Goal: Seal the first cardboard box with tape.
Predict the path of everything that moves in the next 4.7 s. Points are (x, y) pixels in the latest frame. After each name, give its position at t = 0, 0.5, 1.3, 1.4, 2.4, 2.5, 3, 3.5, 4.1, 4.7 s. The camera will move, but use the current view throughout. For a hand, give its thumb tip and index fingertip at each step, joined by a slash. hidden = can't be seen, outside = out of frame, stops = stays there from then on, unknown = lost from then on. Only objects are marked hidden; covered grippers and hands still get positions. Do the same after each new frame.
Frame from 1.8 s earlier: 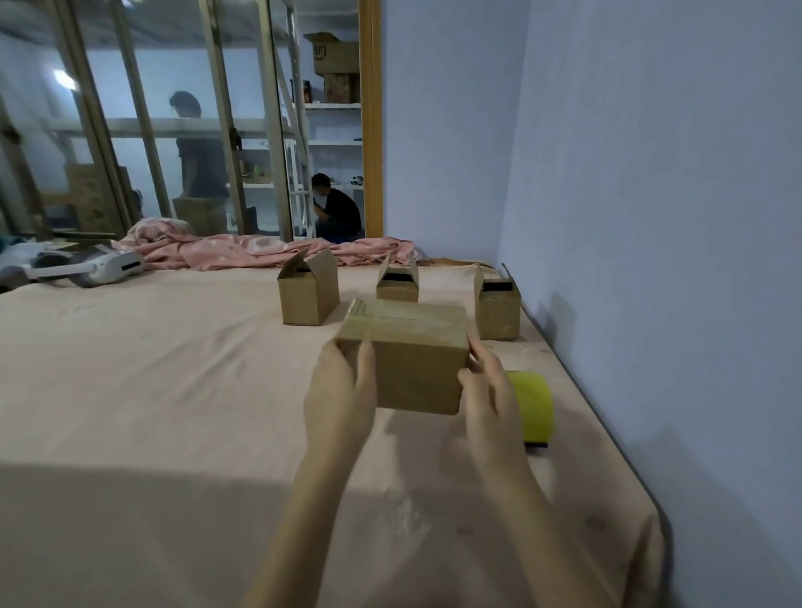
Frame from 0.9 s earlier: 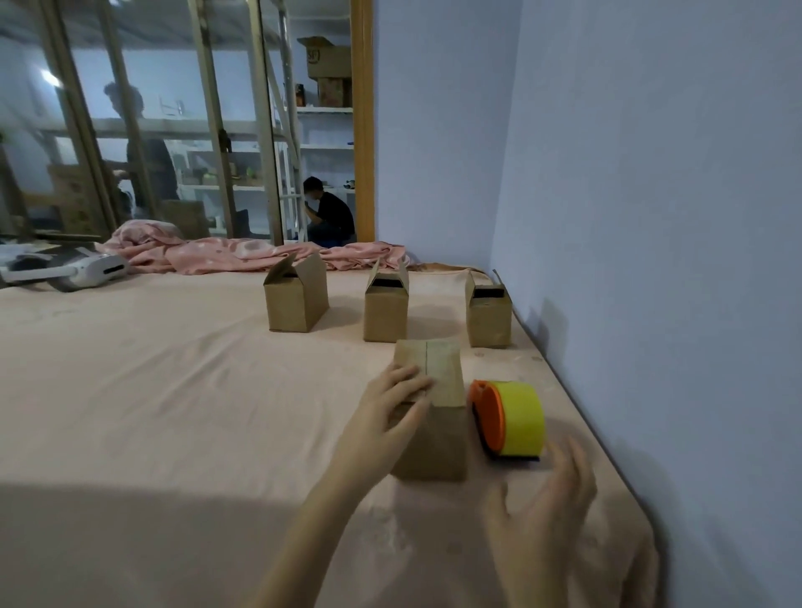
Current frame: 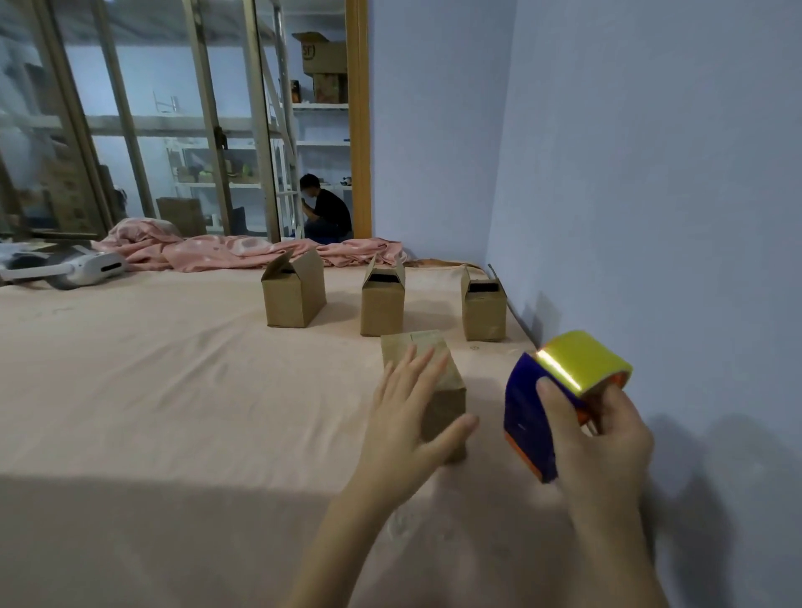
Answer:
blue and orange tape dispenser: (560, 399) (549, 369) (510, 386) (511, 388) (487, 380) (495, 379) (501, 358) (496, 347) (490, 333) (469, 326)
left hand: (481, 412)/(458, 345) (517, 438)/(485, 340) (424, 379)/(458, 405) (430, 381)/(450, 412) (396, 391)/(405, 408) (380, 391)/(393, 411) (355, 373)/(372, 398) (364, 358)/(377, 394) (364, 359)/(373, 395) (372, 377)/(381, 410)
right hand: (536, 379)/(554, 382) (486, 389)/(517, 347) (512, 367)/(527, 353) (515, 370)/(526, 355) (502, 343)/(515, 352) (510, 341)/(520, 348) (512, 321)/(543, 328) (502, 307)/(535, 318) (453, 306)/(496, 288) (422, 308)/(459, 287)

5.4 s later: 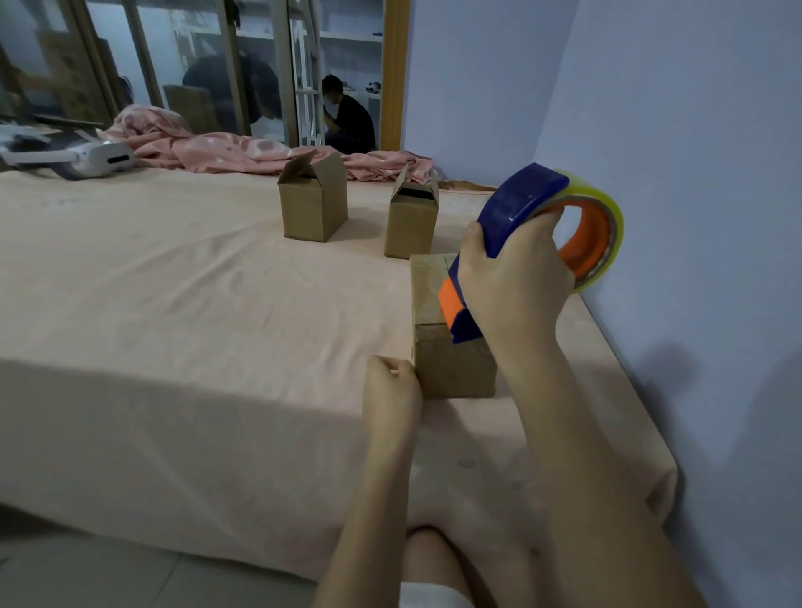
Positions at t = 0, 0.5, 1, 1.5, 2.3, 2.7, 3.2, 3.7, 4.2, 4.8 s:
small closed cardboard box: (451, 328) (451, 328) (454, 326) (462, 322) (461, 316) (465, 317) (468, 316) (475, 315) (468, 313) (470, 325)
blue and orange tape dispenser: (533, 247) (535, 249) (546, 256) (578, 258) (621, 260) (596, 266) (586, 272) (596, 287) (617, 250) (544, 322)
left hand: (397, 355)/(404, 369) (422, 366)/(401, 329) (452, 345)/(435, 328) (453, 347)/(442, 327) (459, 344)/(457, 307) (474, 331)/(463, 315) (470, 337)/(479, 308) (496, 326)/(491, 314) (488, 312)/(478, 306) (485, 334)/(488, 301)
right hand: (474, 221)/(526, 194) (476, 222)/(529, 198) (497, 224)/(541, 205) (560, 215)/(595, 210) (579, 230)/(622, 221) (554, 235)/(597, 220) (540, 256)/(565, 244) (553, 269)/(576, 262) (593, 217)/(603, 236) (561, 365)/(547, 333)

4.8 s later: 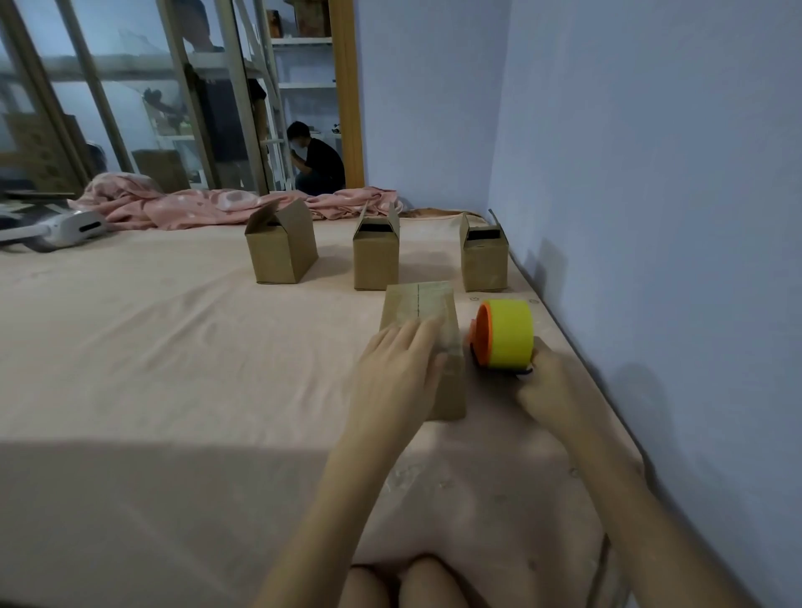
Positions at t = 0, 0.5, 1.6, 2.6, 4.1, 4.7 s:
small closed cardboard box: (426, 349) (426, 349) (402, 357) stops
blue and orange tape dispenser: (501, 336) (512, 356) stops
left hand: (442, 355)/(440, 324) (434, 366)/(401, 301) (364, 373)/(355, 341) (366, 361)/(357, 339) (398, 357)/(362, 336) (362, 353)/(365, 337)
right hand: (522, 374)/(506, 345) (562, 379)/(557, 339) (442, 361)/(444, 332) (436, 358)/(442, 331) (405, 353)/(437, 332) (447, 345)/(442, 337)

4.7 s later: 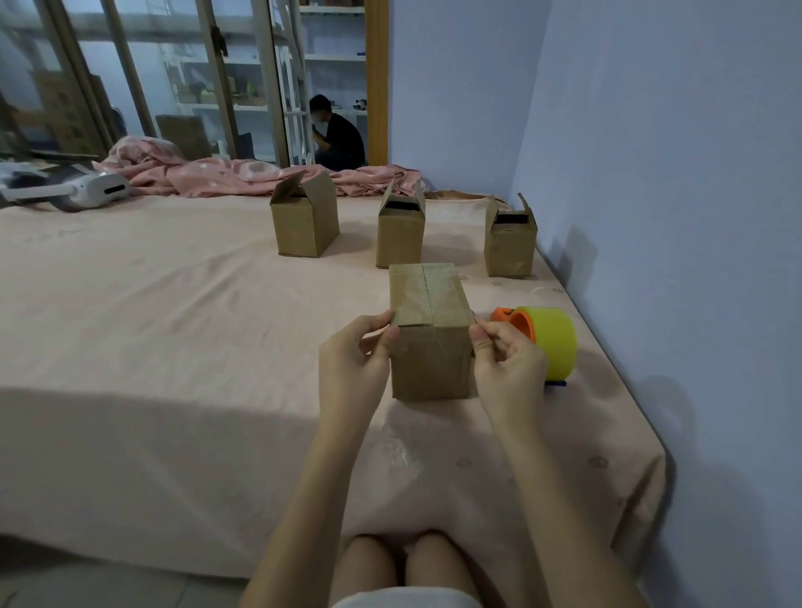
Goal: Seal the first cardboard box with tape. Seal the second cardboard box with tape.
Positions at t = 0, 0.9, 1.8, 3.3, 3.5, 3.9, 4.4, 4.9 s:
small closed cardboard box: (431, 330) (201, 260) (205, 216) (194, 220) stops
cardboard box with printed flap: (305, 217) (305, 217) (305, 217) (307, 177) (324, 173) (390, 230) (426, 297) (432, 321)
left hand: (390, 329)/(393, 313) (208, 302)/(179, 272) (190, 237)/(181, 218) (292, 190)/(283, 168) (312, 201)/(296, 176) (354, 200)/(319, 185) (409, 285)/(372, 246) (421, 317)/(392, 281)
right hand: (475, 326)/(470, 318) (213, 292)/(238, 245) (205, 243)/(218, 216) (278, 172)/(324, 167) (285, 167)/(358, 156) (403, 233)/(438, 192) (503, 278)/(528, 233) (514, 354)/(569, 330)

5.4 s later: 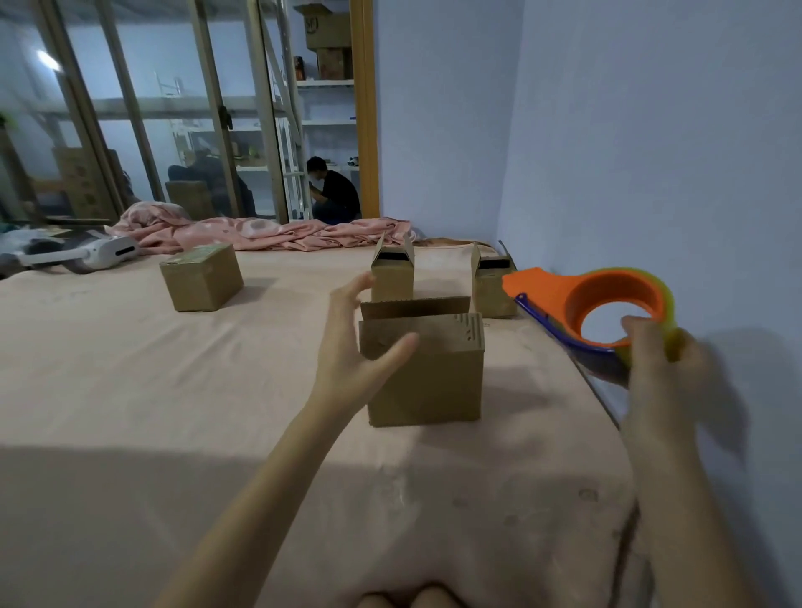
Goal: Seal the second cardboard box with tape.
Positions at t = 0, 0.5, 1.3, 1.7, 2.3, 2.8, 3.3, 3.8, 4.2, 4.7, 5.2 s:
blue and orange tape dispenser: (595, 318) (493, 290) (460, 263) (435, 251) (428, 246) (443, 237) (452, 238) (434, 236) (432, 258) (440, 253) (465, 234)
left hand: (416, 330)/(375, 271) (451, 285)/(423, 266) (372, 278)/(391, 289) (336, 264)/(357, 277) (322, 252)/(335, 270) (307, 254)/(309, 275) (292, 268)/(306, 286) (313, 283)/(324, 311) (326, 315)/(339, 339) (315, 308)/(333, 329) (337, 283)/(343, 294)
right hand: (625, 319)/(627, 326) (587, 265)/(515, 260) (468, 228)/(477, 231) (432, 215)/(459, 229) (426, 210)/(452, 225) (435, 196)/(453, 201) (438, 194)/(471, 200) (385, 202)/(418, 191) (378, 235)/(404, 225) (397, 222)/(416, 217) (435, 198)/(462, 191)

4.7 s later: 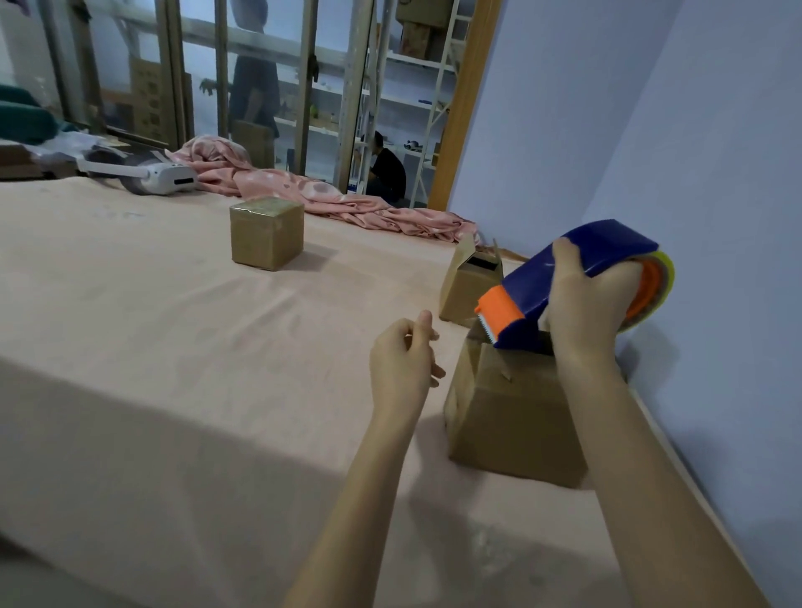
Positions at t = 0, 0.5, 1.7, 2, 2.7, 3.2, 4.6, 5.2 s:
blue and orange tape dispenser: (575, 282) (619, 269) (557, 330) (562, 329) (560, 322) (557, 331) (577, 335) (655, 328)
cardboard box with printed flap: (519, 409) (531, 409) (533, 417) (533, 417) (533, 417) (539, 420) (548, 424) (558, 424)
left hand: (420, 310)/(434, 340) (468, 292)/(470, 307) (438, 341)/(438, 354) (433, 344)/(439, 355) (443, 364)/(442, 382) (459, 364)/(450, 341) (522, 395)/(483, 359) (523, 399)/(488, 363)
right hand: (560, 238)/(585, 238) (625, 222)/(657, 221) (555, 289)/(585, 292) (556, 287)/(588, 292) (535, 283)/(565, 284) (547, 292)/(573, 296) (575, 291)/(598, 303) (631, 281)/(653, 290)

